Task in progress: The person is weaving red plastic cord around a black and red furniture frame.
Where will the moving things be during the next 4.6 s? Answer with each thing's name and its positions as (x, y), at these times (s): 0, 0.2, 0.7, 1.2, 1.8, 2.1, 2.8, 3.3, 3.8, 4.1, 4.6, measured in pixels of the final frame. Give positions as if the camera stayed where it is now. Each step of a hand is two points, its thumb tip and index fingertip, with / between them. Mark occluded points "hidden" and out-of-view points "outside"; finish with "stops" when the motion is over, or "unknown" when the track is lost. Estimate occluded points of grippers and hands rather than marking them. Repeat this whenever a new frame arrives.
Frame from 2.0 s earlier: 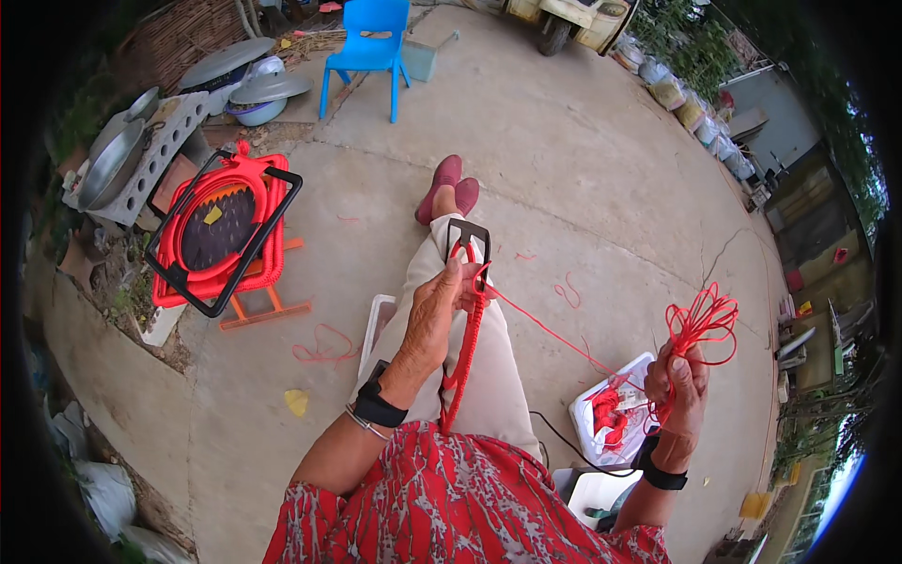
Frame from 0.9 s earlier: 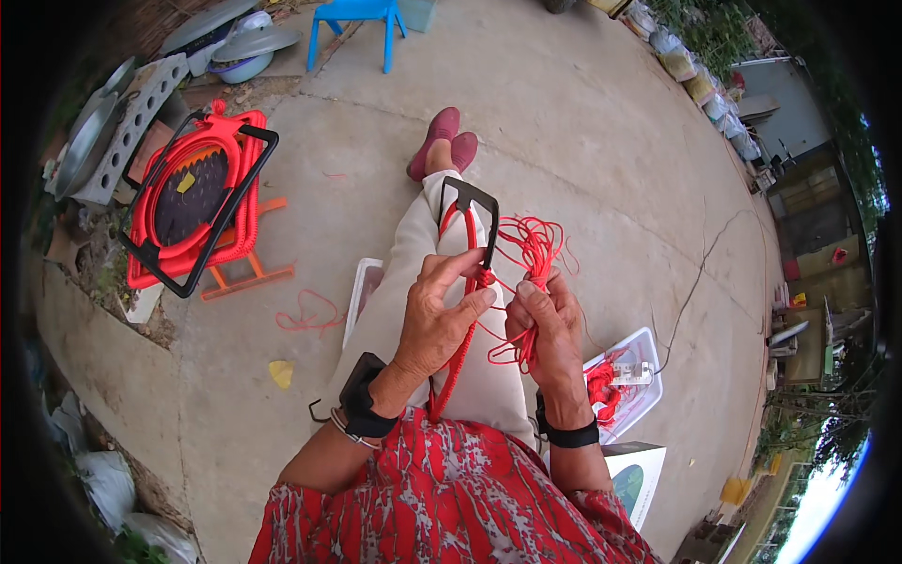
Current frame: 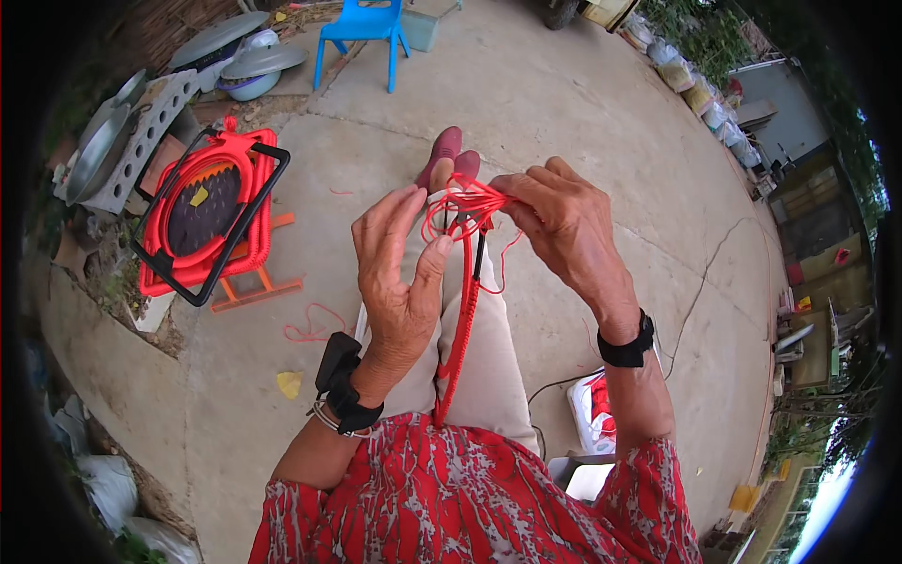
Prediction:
bundle of red plastic cord: (476, 200) (455, 215) (458, 231) (588, 266) (337, 517) (322, 506) (503, 276) (464, 249) (451, 248) (524, 283) (722, 405)
left hand: (445, 235)/(420, 192) (455, 224)/(449, 203) (467, 260)/(471, 249) (472, 295)/(469, 275) (484, 288)/(478, 257) (477, 291)/(472, 275) (432, 229)/(445, 242) (452, 230)/(461, 238) (434, 236)/(447, 247) (419, 231)/(433, 239) (493, 286)/(485, 258)
right hand: (510, 207)/(507, 195) (481, 219)/(476, 207) (489, 268)/(483, 243) (609, 262)/(589, 255) (379, 541)/(351, 547) (332, 542)/(332, 560) (538, 291)/(537, 280) (468, 263)/(469, 250) (465, 267)/(468, 243) (539, 296)/(534, 276) (717, 421)/(690, 415)

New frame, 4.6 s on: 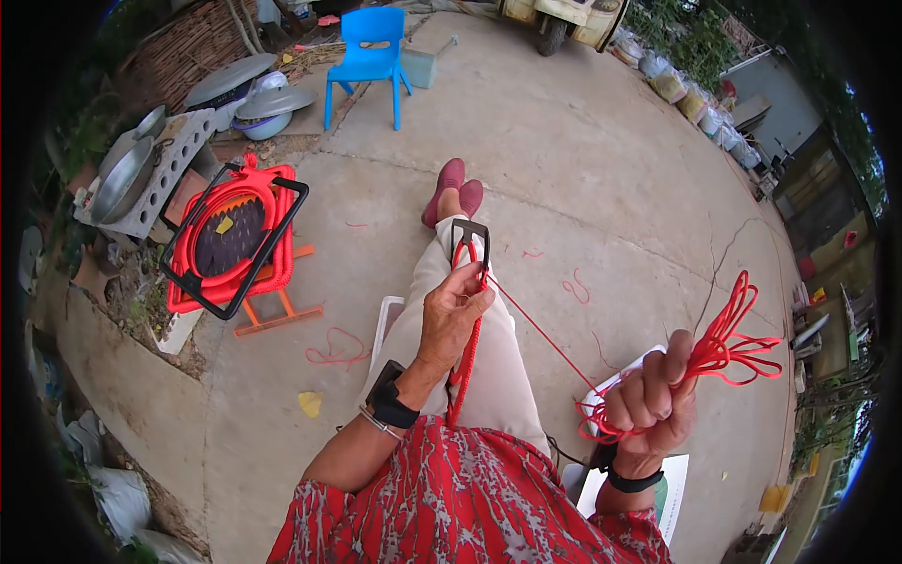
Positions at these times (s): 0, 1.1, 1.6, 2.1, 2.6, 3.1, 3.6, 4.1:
bundle of red plastic cord: (700, 360) (670, 373) (709, 407) (515, 219) (452, 239) (457, 229) (490, 254) (532, 317)
left hand: (492, 292)/(484, 270) (476, 298)/(483, 276) (481, 291)/(491, 283) (455, 275)/(458, 266) (453, 248)/(445, 234) (462, 265)/(467, 259) (457, 262)/(465, 258) (490, 294)/(485, 283)
right hand: (698, 374)/(672, 374) (664, 418)/(644, 434) (695, 420)/(684, 425) (547, 221)/(543, 205) (462, 242)/(462, 228) (493, 275)/(484, 258) (510, 265)/(509, 249) (535, 344)/(509, 374)

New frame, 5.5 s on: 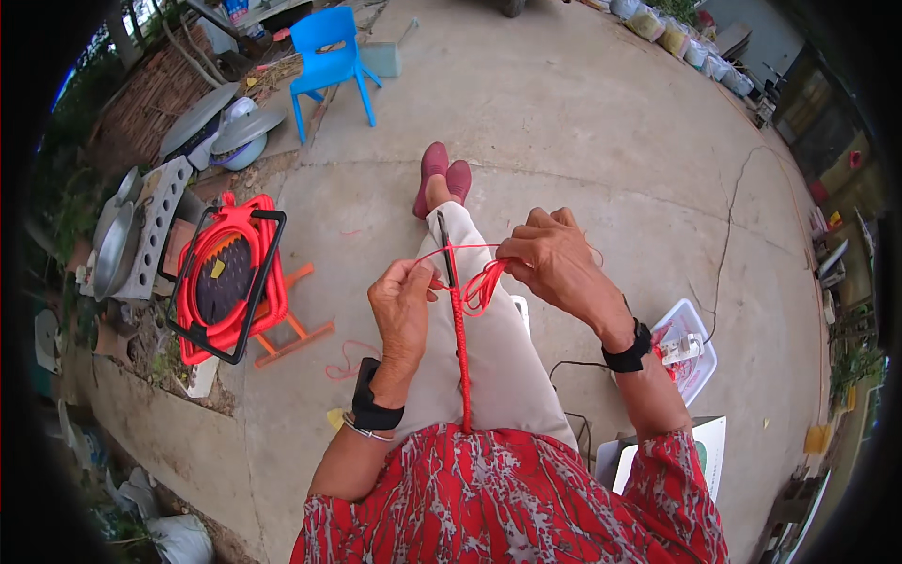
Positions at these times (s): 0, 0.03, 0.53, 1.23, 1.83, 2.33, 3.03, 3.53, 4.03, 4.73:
bundle of red plastic cord: (486, 279) (486, 278) (469, 269) (444, 270) (596, 298) (615, 324) (591, 229) (563, 208) (430, 227) (438, 237)
left hand: (426, 262)/(435, 269) (429, 263)/(437, 270) (439, 263)/(436, 274) (416, 271)/(420, 273) (482, 297)/(468, 268) (488, 296)/(476, 272) (464, 287)/(470, 278) (430, 279)/(439, 268) (417, 237)/(408, 211) (425, 250)/(432, 244)
right hand: (504, 273)/(505, 264) (507, 268)/(508, 263) (459, 269)/(464, 248) (471, 282)/(471, 268) (624, 308)/(606, 302) (636, 341)/(621, 320) (628, 233)/(608, 227) (579, 230)/(567, 208) (428, 243)/(419, 218) (465, 260)/(462, 243)

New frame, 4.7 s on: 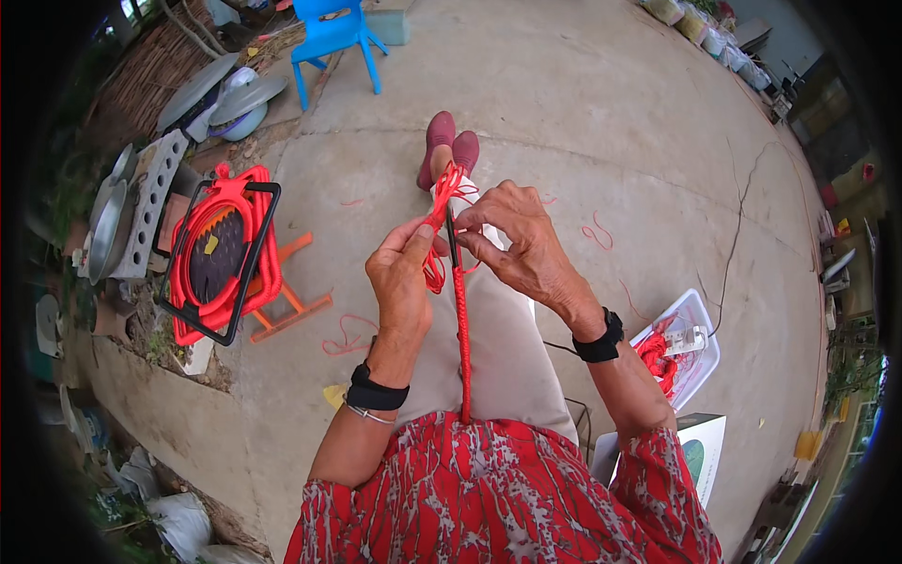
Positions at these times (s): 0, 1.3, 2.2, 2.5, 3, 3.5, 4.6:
bundle of red plastic cord: (440, 214) (543, 174) (489, 243) (463, 318) (381, 384) (852, 223) (476, 249)
left hand: (425, 228)/(433, 221) (473, 271)/(467, 251) (477, 270)/(473, 247) (471, 276)/(461, 245) (469, 272)/(456, 250) (454, 252)/(455, 251) (447, 235)/(453, 245)
right hand: (469, 241)/(466, 224) (546, 193)/(537, 187) (517, 256)/(505, 250) (483, 357)/(486, 327) (428, 406)/(422, 376) (839, 253)/(811, 195) (470, 245)/(471, 227)

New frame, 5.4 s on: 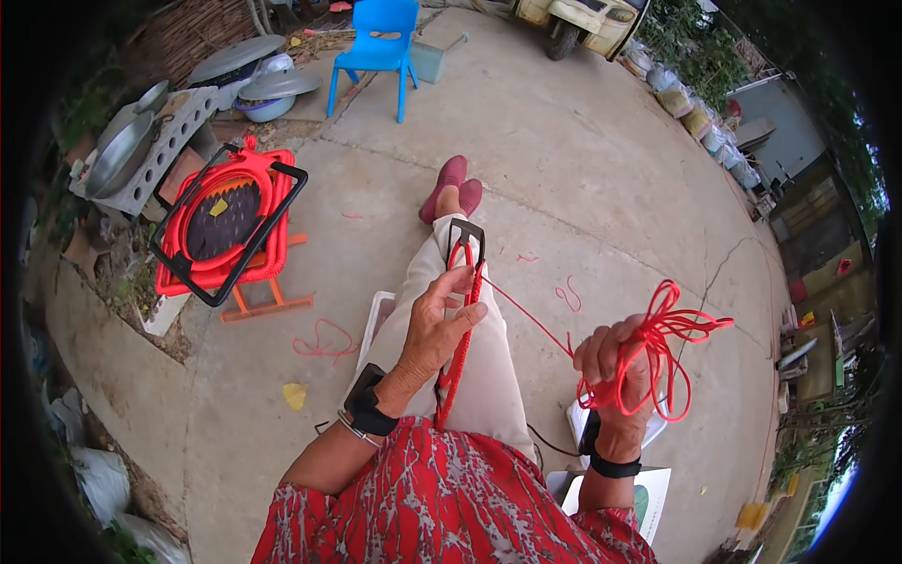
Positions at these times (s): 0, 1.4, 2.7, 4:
bundle of red plastic cord: (651, 338) (464, 226) (530, 343) (527, 234)
black frame wrapped in red cord: (462, 321) (470, 312) (470, 299) (461, 318)
left hand: (483, 303)/(471, 268) (465, 231)/(461, 201) (477, 288)/(475, 272) (448, 239)/(453, 256)
right hand: (641, 348)/(618, 336) (482, 230)/(479, 213) (507, 351)/(493, 336) (525, 221)/(517, 222)

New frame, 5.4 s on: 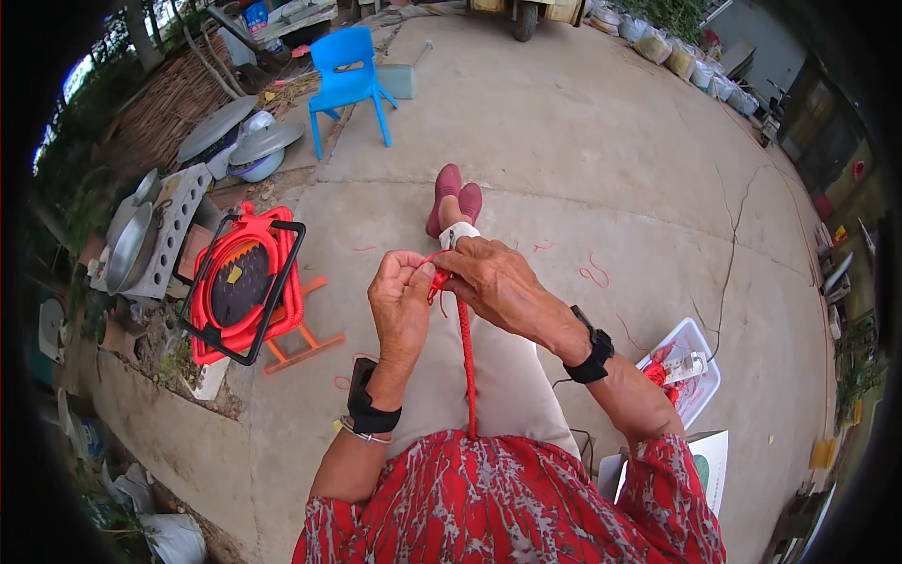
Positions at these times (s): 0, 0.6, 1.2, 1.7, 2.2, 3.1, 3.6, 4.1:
bundle of red plastic cord: (441, 279) (527, 258) (488, 429) (519, 423) (498, 449) (465, 237) (473, 252) (453, 277)
left hand: (429, 265)/(424, 264) (463, 272)/(461, 272) (485, 293)/(479, 267) (487, 296)/(477, 281) (482, 291)/(473, 276) (445, 257)/(450, 261) (460, 263)/(459, 261) (445, 264)/(437, 262)
right hand: (452, 284)/(444, 262) (549, 271)/(547, 273) (512, 439)/(512, 423) (538, 440)/(545, 418) (529, 459)/(517, 441) (476, 250)/(477, 253) (470, 264)/(466, 264) (483, 261)/(487, 267)

